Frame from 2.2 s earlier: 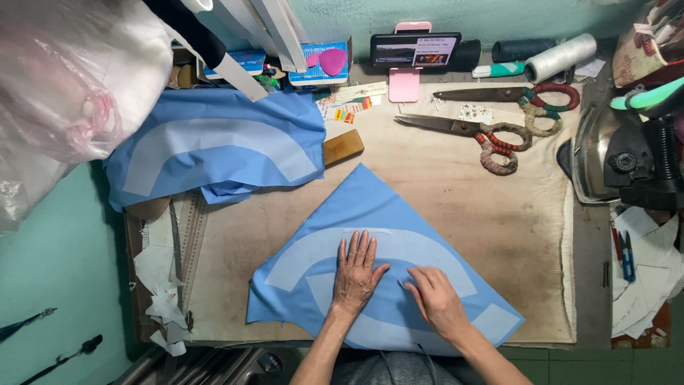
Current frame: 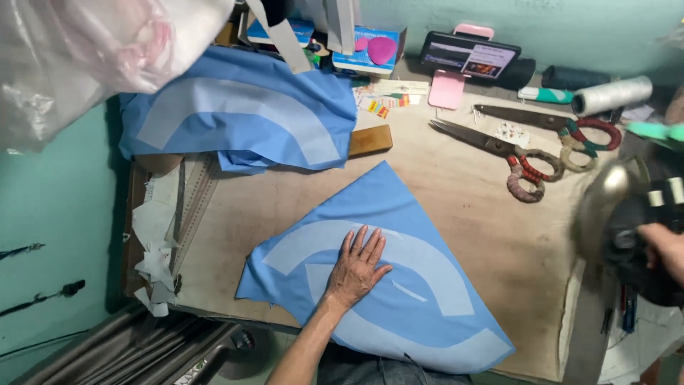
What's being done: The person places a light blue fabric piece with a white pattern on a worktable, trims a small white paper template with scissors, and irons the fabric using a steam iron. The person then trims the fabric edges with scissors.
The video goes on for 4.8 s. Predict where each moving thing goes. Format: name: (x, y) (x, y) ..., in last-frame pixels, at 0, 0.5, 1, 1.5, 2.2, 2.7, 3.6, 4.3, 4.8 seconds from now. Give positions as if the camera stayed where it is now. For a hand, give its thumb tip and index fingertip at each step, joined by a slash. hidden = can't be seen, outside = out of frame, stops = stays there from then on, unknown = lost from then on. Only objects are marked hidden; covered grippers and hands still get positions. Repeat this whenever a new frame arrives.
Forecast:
steam iron with green hose: (631, 227) (433, 255) (432, 248) (430, 247) (424, 245) (416, 242) (407, 240) (403, 238) (394, 236)
left hand: (393, 266)/(384, 237) (393, 265)/(385, 238) (392, 266)/(384, 236) (381, 262)/(370, 232) (376, 261)/(367, 231) (377, 261)/(365, 230) (377, 261)/(359, 226) (375, 259)/(356, 223) (374, 257)/(351, 224)
right hand: (621, 228)/(638, 226) (443, 265)/(452, 248) (429, 264)/(436, 253) (427, 269)/(432, 255) (418, 267)/(426, 254) (410, 263)/(418, 251) (401, 261)/(411, 250) (399, 260)/(405, 248) (389, 255)/(397, 243)

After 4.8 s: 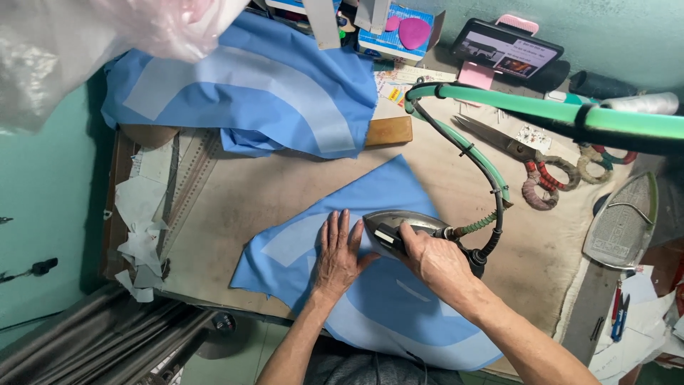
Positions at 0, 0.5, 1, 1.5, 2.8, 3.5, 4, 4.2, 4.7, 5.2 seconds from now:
steam iron with green hose: (408, 236) (399, 229) (364, 220) (419, 236) (434, 249) (355, 227) (529, 265) (631, 269) (660, 234) (659, 221)
left hand: (382, 255)/(362, 219) (357, 253)/(334, 226) (333, 254)/(318, 233) (327, 251)/(317, 234) (315, 253)/(308, 234) (312, 252)/(297, 234) (321, 252)/(309, 235) (324, 251)/(312, 235) (350, 191)/(345, 177) (366, 182)/(365, 176)
right hand: (401, 255)/(409, 244) (392, 252)/(398, 235) (349, 239)/(355, 221) (415, 256)/(424, 242) (430, 265)/(440, 245) (339, 248)/(349, 225) (532, 265)/(539, 251) (646, 255)/(657, 259) (675, 223)/outside (665, 203)/(683, 218)

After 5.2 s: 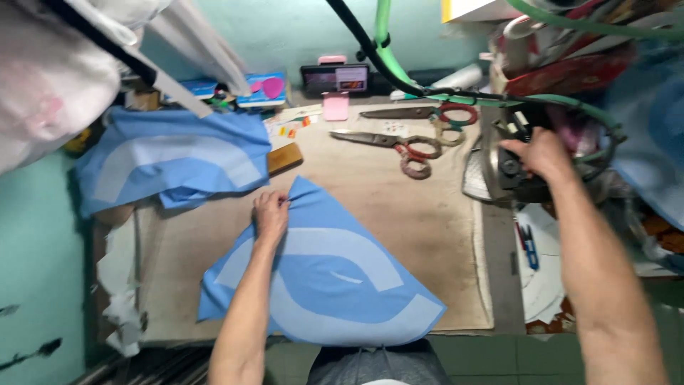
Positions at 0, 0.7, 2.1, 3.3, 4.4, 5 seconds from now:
steam iron with green hose: (520, 158) (503, 156) stops
light blue fabric piece with two white arcs: (315, 267) (317, 266) (314, 226) stops
small thin white strip: (346, 278) (346, 278) (346, 278) (346, 228) (351, 281) (353, 295)
left hand: (288, 201)/(286, 198) (291, 202)/(288, 200) (329, 300)/(332, 290) (340, 275)/(343, 271) (348, 282)/(350, 280) (346, 291)/(347, 293)
right hand: (502, 142)/(525, 149) (472, 177)/(495, 168) (415, 255)/(421, 239) (358, 234)/(360, 230) (355, 290)/(357, 279) (357, 299)/(359, 301)

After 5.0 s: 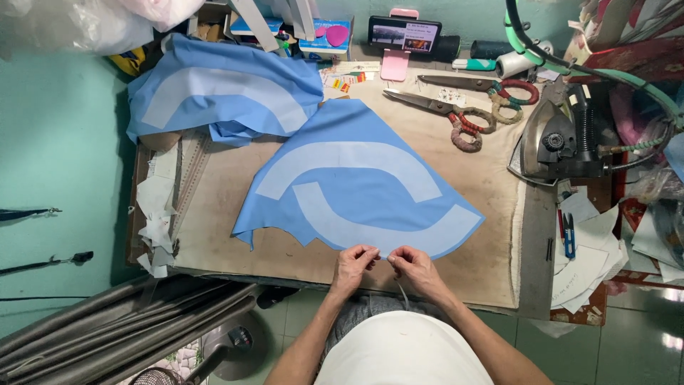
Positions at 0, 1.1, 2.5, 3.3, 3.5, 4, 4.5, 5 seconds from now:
steam iron with green hose: (558, 139) (558, 139) (558, 139) (558, 139) (558, 139) (558, 139) (555, 157) (425, 263)
left hand: (378, 250)/(378, 253) (367, 251)/(361, 253) stops
right hand: (389, 258)/(390, 261) (388, 256)/(393, 260) (401, 272)/(395, 252) (391, 281)/(389, 256) (391, 281)/(389, 256) (571, 136)/(606, 130) (560, 158)/(566, 142) (429, 271)/(429, 253)

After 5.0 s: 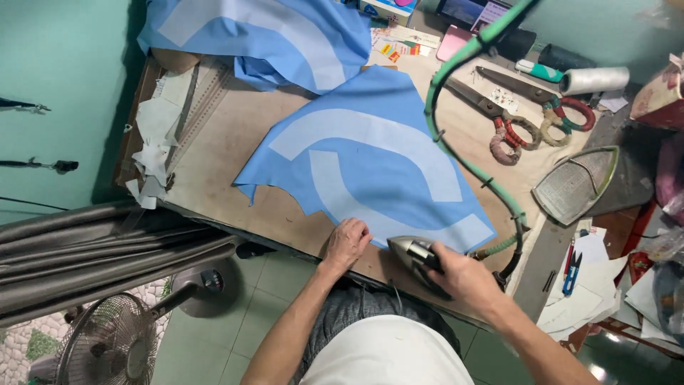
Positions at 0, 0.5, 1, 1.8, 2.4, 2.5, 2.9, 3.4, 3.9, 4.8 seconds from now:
steam iron with green hose: (430, 265) (432, 261) (426, 260) (420, 256) (420, 255) (419, 254) (416, 252) (411, 250) (411, 250) (379, 240)
left hand: (371, 237)/(364, 237) (371, 236)/(364, 236) (371, 237)/(364, 236) (370, 236)/(363, 236) (365, 234)/(360, 234) (364, 234)/(360, 234) (364, 234)/(360, 235) (364, 234)/(360, 234) (361, 233)/(356, 231) (314, 206)/(314, 201)
right hand: (433, 275)/(437, 256) (437, 273)/(433, 263) (433, 270)/(427, 262) (421, 267)/(418, 261) (421, 266)/(418, 262) (421, 266)/(418, 262) (414, 265)/(414, 259) (406, 267)/(409, 258) (399, 273)/(407, 257) (367, 253)/(377, 238)

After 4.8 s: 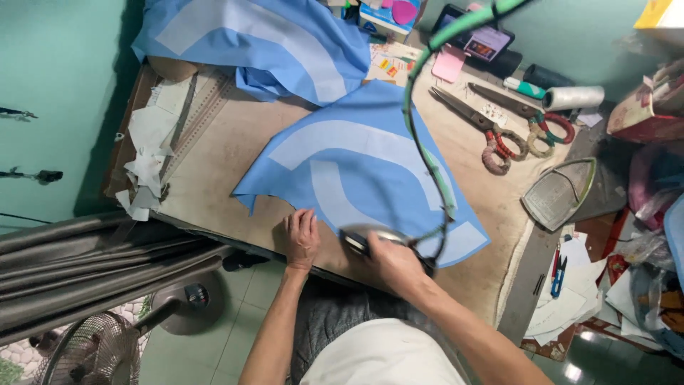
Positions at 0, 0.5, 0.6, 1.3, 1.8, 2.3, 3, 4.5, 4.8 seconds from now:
steam iron with green hose: (379, 248) (404, 257) (377, 243) (460, 244) (469, 236) (401, 240) (326, 188) (315, 158) (335, 220)
light blue fabric piece with two white arcs: (361, 173) (361, 173) (361, 173) (361, 173) (361, 173) (361, 173) (378, 177) stops
left hand: (315, 215)/(314, 210) (311, 214)/(311, 207) (310, 215)/(309, 207) (314, 213)/(309, 204) (315, 211)/(308, 204) (314, 214)/(308, 206) (274, 162)/(269, 159) (261, 175)/(260, 168) (259, 174)/(259, 168)
right hand: (368, 261)/(377, 247) (395, 264)/(406, 256) (366, 244)/(378, 238) (462, 249)/(454, 238) (477, 254)/(460, 233) (388, 245)/(394, 227) (320, 182)/(335, 178) (309, 150)/(324, 143) (331, 220)/(346, 208)

